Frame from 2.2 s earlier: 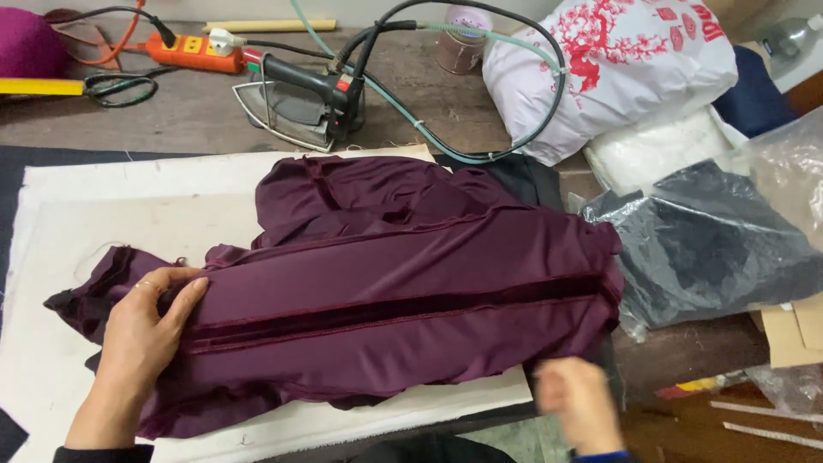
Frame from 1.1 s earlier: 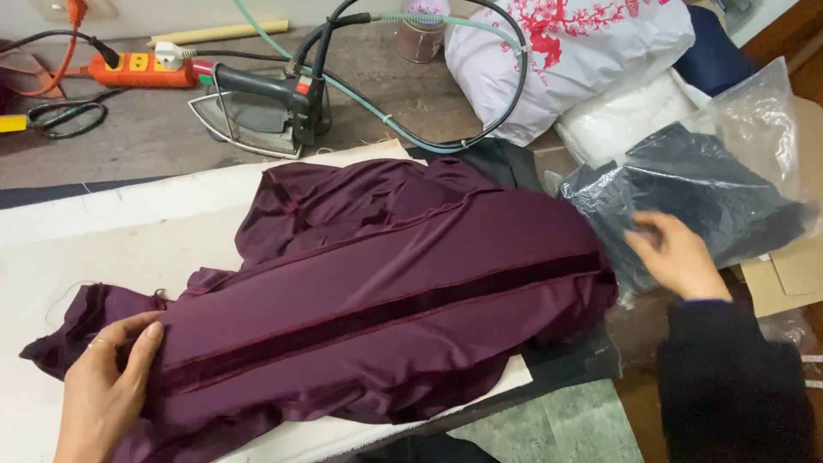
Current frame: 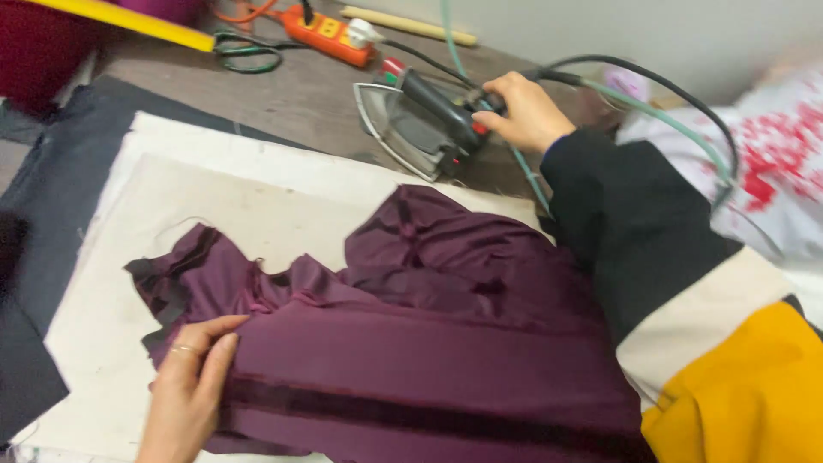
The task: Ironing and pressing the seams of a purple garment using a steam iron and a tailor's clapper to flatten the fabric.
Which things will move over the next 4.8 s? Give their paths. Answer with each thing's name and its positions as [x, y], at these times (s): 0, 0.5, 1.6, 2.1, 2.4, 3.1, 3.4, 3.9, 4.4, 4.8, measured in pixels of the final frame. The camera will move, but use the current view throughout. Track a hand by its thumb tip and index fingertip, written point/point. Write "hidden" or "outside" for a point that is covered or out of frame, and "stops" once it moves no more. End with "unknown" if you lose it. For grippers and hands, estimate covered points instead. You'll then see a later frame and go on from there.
purple garment: [399, 341] [346, 310] outside outside stops
steam iron: [424, 122] [412, 128] outside outside outside outside outside [590, 254] [412, 127] [421, 124]
left hand: [230, 342]/[241, 320] [230, 341]/[251, 320] [445, 288]/[439, 284] [252, 460]/[261, 430] [193, 431]/[198, 405] outside outside outside/[342, 437] [11, 343]/outside [17, 343]/outside
right hand: [477, 116]/[485, 88] [405, 105]/[421, 96] outside outside outside outside outside/[648, 447] [595, 207]/[648, 245] [393, 97]/[428, 118] [424, 199]/[414, 186]

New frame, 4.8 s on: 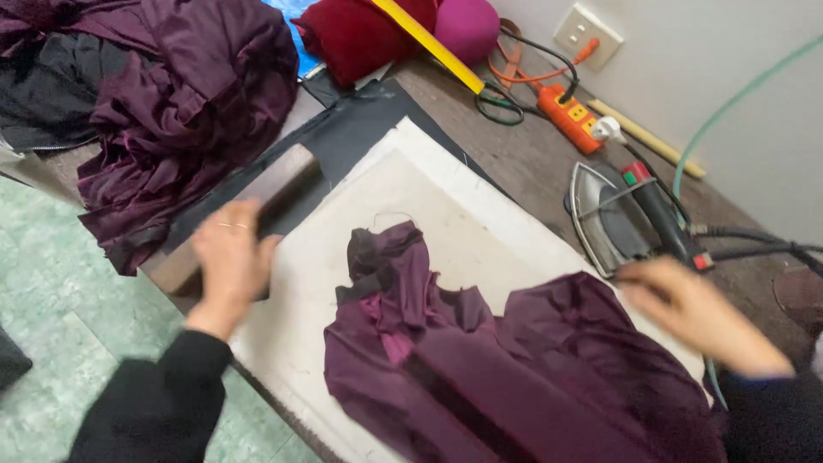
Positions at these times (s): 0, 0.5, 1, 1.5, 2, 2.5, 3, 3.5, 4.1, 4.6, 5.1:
purple garment: [514, 373] outside outside outside [614, 436] [579, 420] outside outside stops
steam iron: [630, 219] [630, 219] [630, 219] [630, 219] [632, 223] [623, 241] [656, 454] outside outside [657, 257] [640, 245]
wooden tailor's clapper: [238, 216] [234, 223] [234, 223] [234, 223] [234, 223] [234, 223] [234, 223] [234, 223] [233, 218] [233, 221] [289, 227]
left hand: [276, 240]/[257, 204] outside outside [465, 382]/[453, 354] [461, 365]/[459, 341] [462, 362]/[459, 341] [461, 418]/[437, 399] [429, 388]/[419, 389] [230, 248]/[207, 215] [243, 251]/[212, 216] [279, 265]/[260, 222]
right hand: [629, 295]/[618, 277] [647, 459]/[646, 453] outside outside [655, 214]/[666, 199] [618, 202]/[639, 232] outside/[689, 449] outside outside [659, 213]/[687, 251] [716, 295]/[714, 280]

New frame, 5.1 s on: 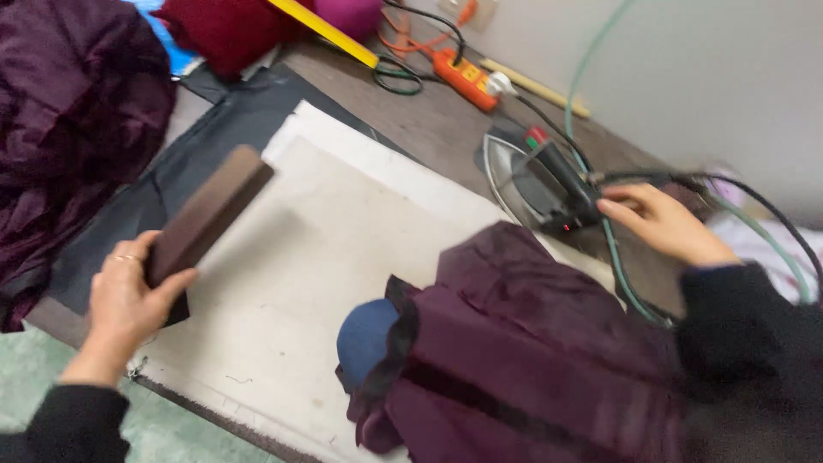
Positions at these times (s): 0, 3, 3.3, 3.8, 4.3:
purple garment: [514, 367] [516, 429] [485, 393] [497, 375] [496, 381]
wooden tailor's clapper: [193, 231] [169, 322] stops
left hand: [192, 274]/[159, 233] [184, 161]/[183, 182] [263, 188]/[254, 192] [289, 285]/[288, 277] [272, 236]/[278, 229]
right hand: [602, 208]/[600, 197] outside outside outside outside

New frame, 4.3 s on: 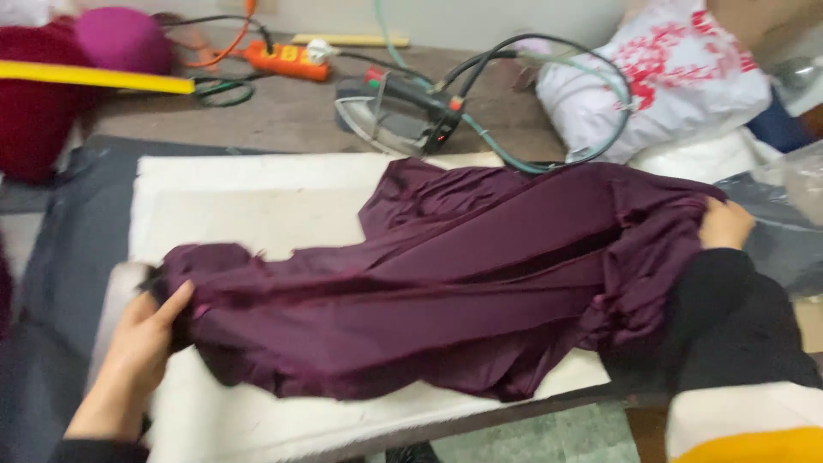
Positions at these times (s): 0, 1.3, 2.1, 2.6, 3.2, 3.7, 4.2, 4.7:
purple garment: [457, 283] [553, 243] [585, 249] [592, 245] [579, 239] [564, 242] [531, 244] [525, 257]
left hand: [190, 286]/[194, 279] [428, 267]/[428, 223] [608, 244]/[616, 249] [589, 186]/[598, 184] [516, 235]/[514, 220] [430, 243]/[440, 221] [450, 251]/[463, 229] [524, 226]/[523, 230]
right hand: [703, 208]/[698, 196] [686, 210]/[654, 205] [822, 282]/[801, 262] [728, 332]/[728, 306] [733, 224]/[703, 241] [711, 258]/[704, 267] [663, 281]/[659, 285] [579, 181]/[579, 186]

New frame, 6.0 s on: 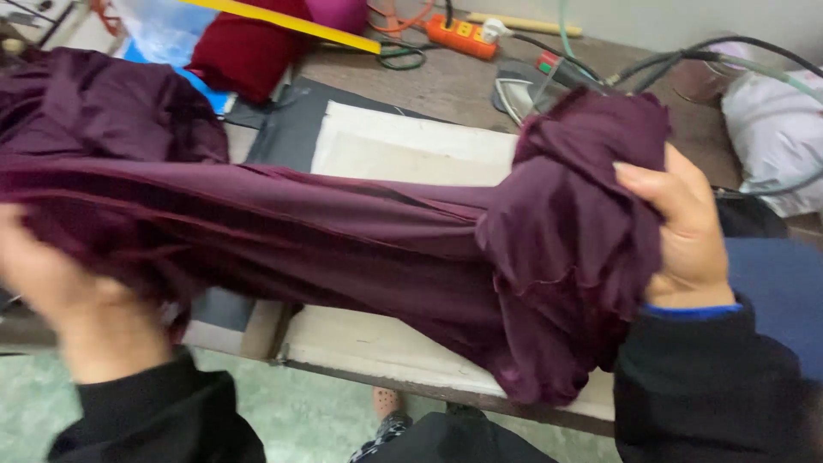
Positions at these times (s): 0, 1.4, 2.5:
purple garment: [463, 244] [423, 270] [432, 256]
left hand: [44, 186]/[52, 156] [188, 236]/[184, 239] [451, 313]/[445, 284]
right hand: [618, 173]/[602, 130] [407, 229]/[400, 249] [484, 370]/[471, 361]

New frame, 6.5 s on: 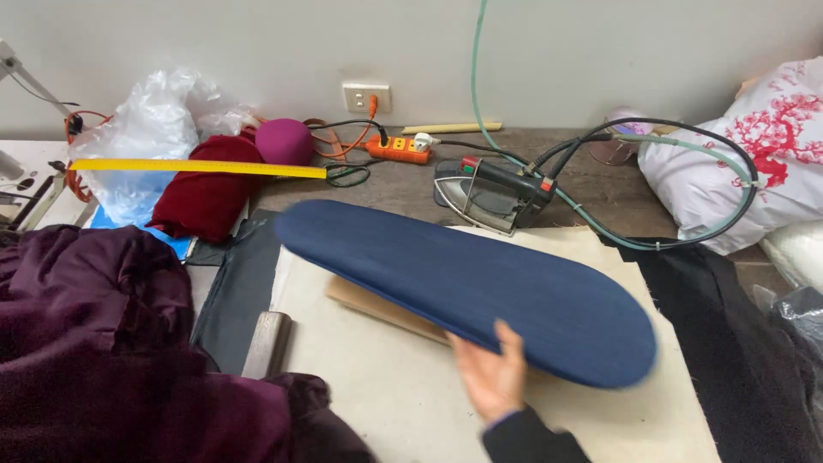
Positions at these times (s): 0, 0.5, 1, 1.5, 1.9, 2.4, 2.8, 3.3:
purple garment: hidden [429, 371] [422, 418] [442, 432] [480, 405] [524, 443] [473, 419] [471, 391]
blue sleeve ironing board: [469, 289] [395, 270] stops
right hand: [498, 327]/[473, 320] [561, 373]/[542, 384] [548, 398]/[539, 415] [551, 379]/[552, 384] [544, 416]/[516, 359] [631, 385]/[643, 401] [663, 379]/[667, 384] [566, 285]/[578, 293]

